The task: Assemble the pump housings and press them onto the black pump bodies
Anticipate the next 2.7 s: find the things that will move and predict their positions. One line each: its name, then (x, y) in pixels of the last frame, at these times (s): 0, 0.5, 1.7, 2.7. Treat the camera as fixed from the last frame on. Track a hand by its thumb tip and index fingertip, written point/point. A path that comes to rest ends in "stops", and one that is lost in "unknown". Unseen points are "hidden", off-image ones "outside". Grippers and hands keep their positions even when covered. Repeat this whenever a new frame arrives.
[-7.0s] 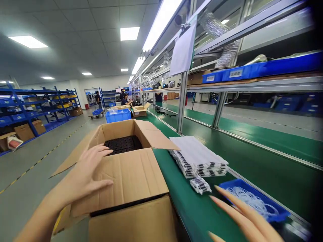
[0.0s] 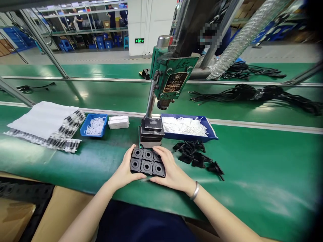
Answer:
left hand: (145, 176)/(134, 145) (134, 173)/(129, 158) (122, 174)/(116, 164) (140, 173)/(134, 147)
right hand: (150, 179)/(153, 149) (159, 161)/(158, 152) (167, 155)/(165, 153) (149, 175)/(154, 149)

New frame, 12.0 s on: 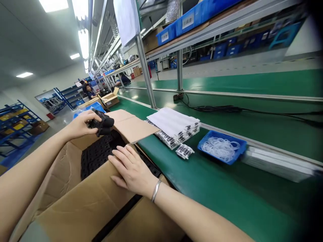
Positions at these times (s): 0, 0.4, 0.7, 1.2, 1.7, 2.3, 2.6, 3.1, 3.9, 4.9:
cardboard box flap: (78, 205) (175, 218) (175, 218) (175, 218) (175, 218) (175, 218) (175, 218) hidden hidden hidden
bunch of black pump housings: (101, 124) (201, 155) (264, 210) (261, 210) (256, 204) (263, 208) (282, 224) outside (300, 229) (287, 222)
left hand: (99, 128)/(100, 122) (213, 181)/(214, 168) (250, 210)/(267, 207) (269, 216)/(282, 209) (243, 177)/(258, 181) (263, 237)/(271, 187) outside/(314, 217) outside outside/(291, 198) (273, 239)/(266, 189)
right hand: (112, 178)/(110, 159) outside outside outside outside outside outside outside outside outside/(303, 203)

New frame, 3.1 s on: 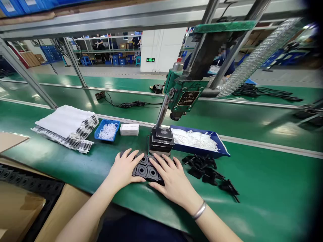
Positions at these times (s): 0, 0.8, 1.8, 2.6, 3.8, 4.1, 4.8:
bunch of black pump housings: (163, 171) (170, 171) (170, 171) (170, 171) (170, 171) (170, 171) (154, 169)
bunch of black pump housings: (138, 167) (130, 163) (128, 163) (124, 163) (120, 164) (121, 162) (126, 158)
left hand: (143, 180)/(144, 154) (128, 178)/(129, 148) (125, 177)/(122, 149) (122, 174)/(120, 152) (120, 176)/(118, 159) (123, 178)/(123, 151) (134, 158)/(128, 148)
right hand: (150, 181)/(149, 159) (135, 178)/(134, 153) (132, 176)/(129, 149) (128, 175)/(124, 150) (123, 173)/(124, 170) (126, 168)/(126, 164) (167, 161)/(164, 159)

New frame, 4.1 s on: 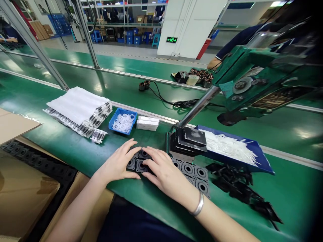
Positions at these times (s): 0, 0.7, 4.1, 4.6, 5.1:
bunch of black pump housings: (189, 176) (171, 172) hidden (189, 179) (189, 179)
bunch of black pump housings: (139, 161) (143, 157) (150, 169) stops
bunch of white sealing rings: hidden hidden (119, 116) (150, 151) (127, 153)
left hand: (140, 178)/(142, 149) (155, 159)/(147, 146) (121, 111)/(121, 114) (155, 151)/(151, 150) (132, 154)/(132, 151)
right hand: (146, 171)/(145, 165) (202, 173)/(197, 169) unknown

